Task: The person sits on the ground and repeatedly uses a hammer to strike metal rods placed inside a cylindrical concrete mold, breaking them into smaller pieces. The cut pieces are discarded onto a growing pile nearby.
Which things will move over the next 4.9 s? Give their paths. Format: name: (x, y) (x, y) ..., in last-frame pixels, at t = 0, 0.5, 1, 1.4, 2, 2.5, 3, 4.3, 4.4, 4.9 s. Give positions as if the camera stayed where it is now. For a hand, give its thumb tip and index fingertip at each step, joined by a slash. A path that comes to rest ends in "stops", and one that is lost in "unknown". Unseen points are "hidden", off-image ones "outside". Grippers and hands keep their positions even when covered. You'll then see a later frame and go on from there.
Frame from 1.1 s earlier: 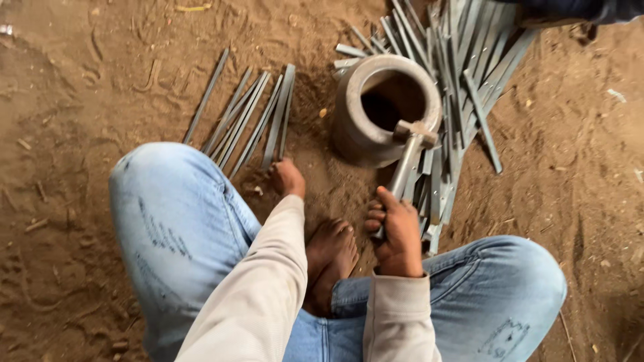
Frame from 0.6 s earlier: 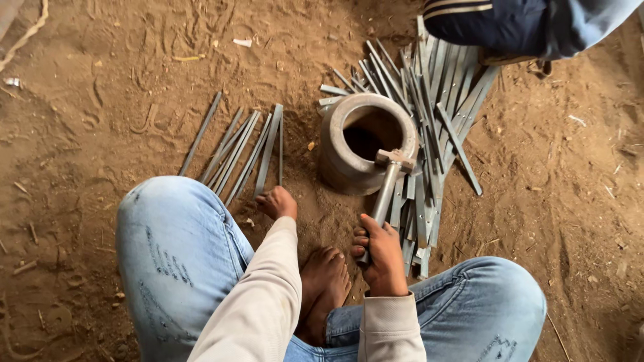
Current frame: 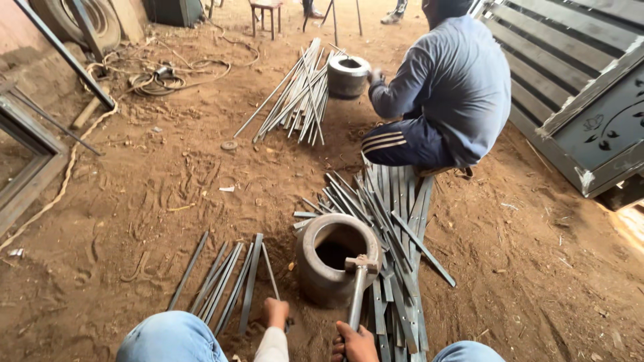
steel-handled hammer: (356, 302) (355, 301) (356, 303) (357, 301) (357, 300) (359, 293) (365, 294) (398, 298) (401, 298) (359, 286)
thin flat metal strip: (272, 279) (317, 231) (331, 259) (331, 262) (331, 262) (333, 257) (343, 259) hidden hidden (337, 258)
left hand: (277, 296)/(280, 299) (317, 269)/(318, 266) (331, 283)/(327, 293) (323, 238)/(316, 237) (316, 279)/(310, 275) (330, 269)/(318, 280) (343, 292)/(328, 284) (403, 298)/(390, 290) (381, 297)/(369, 291) (333, 290)/(327, 284)
right hand: (338, 320)/(344, 326) (338, 319)/(344, 325) (339, 320)/(345, 326) (339, 321)/(346, 326) (338, 322)/(343, 329) (341, 311)/(346, 316) (348, 312)/(352, 316) outside (408, 338)/(409, 346) (343, 306)/(347, 317)

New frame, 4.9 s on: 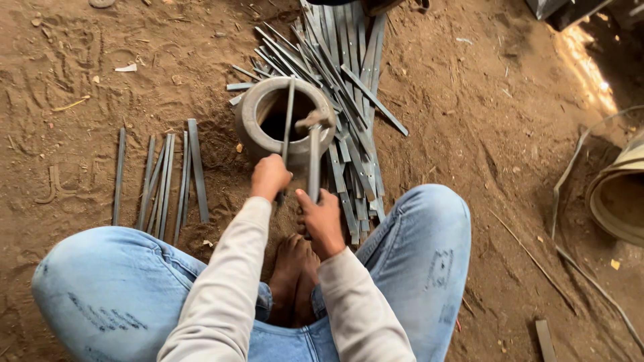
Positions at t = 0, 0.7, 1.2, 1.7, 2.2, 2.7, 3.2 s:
steel-handled hammer: (314, 166) (305, 112) (325, 77) (322, 167) (317, 84) (316, 166) (301, 209)
thin flat metal strip: (286, 139) (281, 134) (280, 132) (288, 108) (277, 120) (275, 112) (276, 110)
left hand: (286, 173)/(279, 168) (283, 163)/(280, 162) (278, 169)/(275, 166) (290, 111)/(297, 120) (275, 150)/(280, 167) (273, 140)/(266, 147) (261, 136)/(249, 138)
right hand: (297, 189)/(303, 199) (303, 142)/(317, 138) (310, 128)/(312, 135) (314, 184)/(321, 191) (301, 140)/(305, 139) (299, 201)/(304, 208) (297, 203)/(298, 208)

